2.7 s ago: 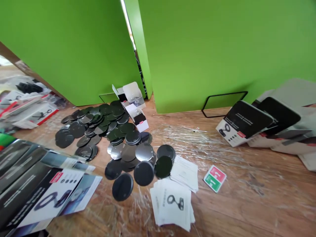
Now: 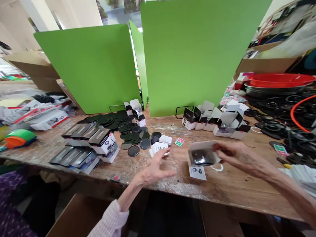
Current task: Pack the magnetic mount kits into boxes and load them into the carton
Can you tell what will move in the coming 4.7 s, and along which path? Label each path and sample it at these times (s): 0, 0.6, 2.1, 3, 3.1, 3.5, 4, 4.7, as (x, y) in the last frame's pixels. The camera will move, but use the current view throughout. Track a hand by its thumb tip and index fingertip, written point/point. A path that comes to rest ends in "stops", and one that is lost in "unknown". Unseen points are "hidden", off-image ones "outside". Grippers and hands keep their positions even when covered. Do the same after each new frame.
black and white mount kit box: (203, 155) (164, 161) (164, 161) (164, 161) (164, 161) (161, 164) (165, 161) (168, 160)
black round disc: (145, 144) (145, 144) (143, 136) (162, 129) (161, 129) (180, 138) (164, 159) hidden
white instruction leaflet: (160, 149) (160, 149) (165, 138) (167, 134) (164, 137) (186, 144) hidden hidden
left hand: (176, 174)/(172, 149) (146, 149)/(148, 142) (145, 132)/(143, 131) (160, 127)/(155, 128) (161, 125)/(155, 127) (162, 171)/(153, 156) (160, 166)/(159, 152) (161, 166)/(161, 156)
right hand: (207, 153)/(209, 157) (165, 148)/(162, 147) (169, 130)/(173, 133) (166, 125)/(167, 128) (166, 125)/(166, 129) (182, 141)/(182, 136) (170, 157)/(161, 154) (177, 157)/(175, 149)

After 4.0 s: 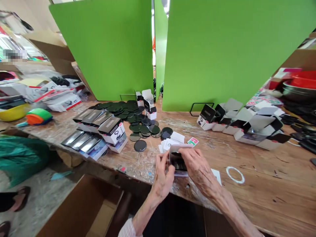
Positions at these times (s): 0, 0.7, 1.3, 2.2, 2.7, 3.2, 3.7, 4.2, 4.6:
black and white mount kit box: (179, 161) (182, 161) (181, 165) (112, 172) (103, 149) stops
black and white mount kit box: (207, 117) (207, 117) (207, 117) (207, 117) (207, 117) (206, 117) (207, 141) (184, 163) (182, 162)
white instruction leaflet: (216, 176) (216, 176) (216, 176) (216, 176) (216, 176) (216, 176) (216, 176) (217, 180) (211, 163)
left hand: (171, 165)/(171, 150) (173, 166)/(174, 155) (176, 169)/(180, 158) (108, 175)/(109, 169) (120, 156)/(114, 150) (172, 96)/(172, 94) (211, 151)/(204, 136) (174, 173)/(172, 151) (144, 146)/(144, 143)
right hand: (186, 158)/(175, 154) (194, 159)/(191, 150) (187, 172)/(183, 159) unknown

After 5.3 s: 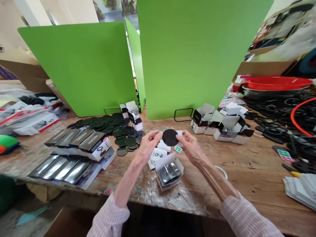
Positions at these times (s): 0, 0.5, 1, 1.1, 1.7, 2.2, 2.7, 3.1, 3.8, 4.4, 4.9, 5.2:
black and white mount kit box: (169, 172) (171, 171) (174, 170) (175, 170) (171, 176) (171, 177) (112, 172) (112, 158) stops
black and white mount kit box: (199, 122) (199, 122) (199, 122) (199, 122) (199, 122) (199, 122) (199, 122) (199, 122) (196, 150) (185, 179) stops
black round disc: (170, 137) (167, 169) hidden hidden hidden hidden hidden hidden hidden hidden hidden hidden
white instruction leaflet: hidden hidden hidden hidden hidden hidden (158, 157) (158, 157) (158, 157) (158, 157) (157, 155) (159, 147)
left hand: (162, 137)/(161, 137) (163, 174)/(164, 161) (164, 176)/(161, 165) (164, 176)/(165, 166) (167, 183)/(168, 170) (166, 181)/(170, 174) (109, 179)/(109, 173) (128, 168)/(123, 162) (173, 188)/(172, 179) (145, 147)/(145, 142) (144, 141)/(144, 141) (139, 132)/(141, 139)
right hand: (178, 135)/(179, 135) (176, 167)/(166, 160) (185, 167)/(180, 157) (180, 167)/(176, 159) (180, 183)/(173, 170) (183, 183)/(174, 170) (187, 215)/(175, 203) (190, 178)/(183, 170) (197, 148)/(194, 149) (172, 143)/(171, 146) (160, 158)/(159, 156) (163, 144)/(163, 145)

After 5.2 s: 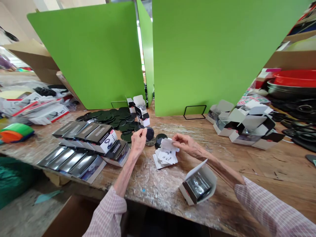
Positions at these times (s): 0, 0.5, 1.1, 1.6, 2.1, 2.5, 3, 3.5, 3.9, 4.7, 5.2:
black and white mount kit box: (198, 184) (198, 184) (198, 184) (198, 184) (192, 178) (191, 178) (191, 181) (192, 187) (191, 188) (97, 179) (97, 174)
black round disc: (149, 134) (153, 134) (160, 136) (194, 133) (188, 177) hidden hidden hidden hidden hidden hidden
white instruction leaflet: (168, 146) (167, 154) (171, 141) (202, 142) hidden hidden hidden hidden hidden hidden hidden
left hand: (147, 129)/(149, 135) (152, 126)/(152, 131) (158, 130)/(158, 134) (196, 182)/(180, 159) (185, 181)/(181, 162) (185, 181)/(181, 162) (186, 191)/(187, 180) (187, 201)/(186, 182) (183, 197)/(189, 188) (91, 185)/(88, 179) (154, 183)/(155, 180)
right hand: (173, 143)/(173, 144) (168, 154)/(165, 148) (173, 135)/(176, 138) (200, 134)/(198, 129) (199, 180)/(181, 165) (198, 184)/(183, 171) (208, 185)/(203, 171) (204, 203)/(199, 183) (206, 203)/(196, 185) unknown

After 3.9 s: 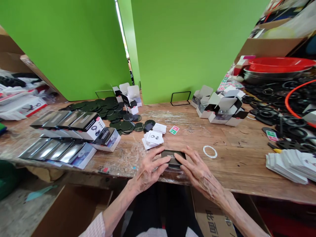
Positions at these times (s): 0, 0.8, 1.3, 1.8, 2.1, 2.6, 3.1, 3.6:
black and white mount kit box: (172, 159) (87, 162) (87, 159) (87, 156) stops
black and white mount kit box: (219, 116) (219, 116) (219, 116) (211, 117) (191, 140) (191, 142) hidden hidden
left hand: (165, 165)/(170, 158) (81, 167)/(77, 163) (142, 160)/(143, 157) (141, 159)/(144, 158) (141, 161)/(143, 160) (132, 108)/(121, 107) (129, 103)/(121, 105) (117, 107)/(116, 108)

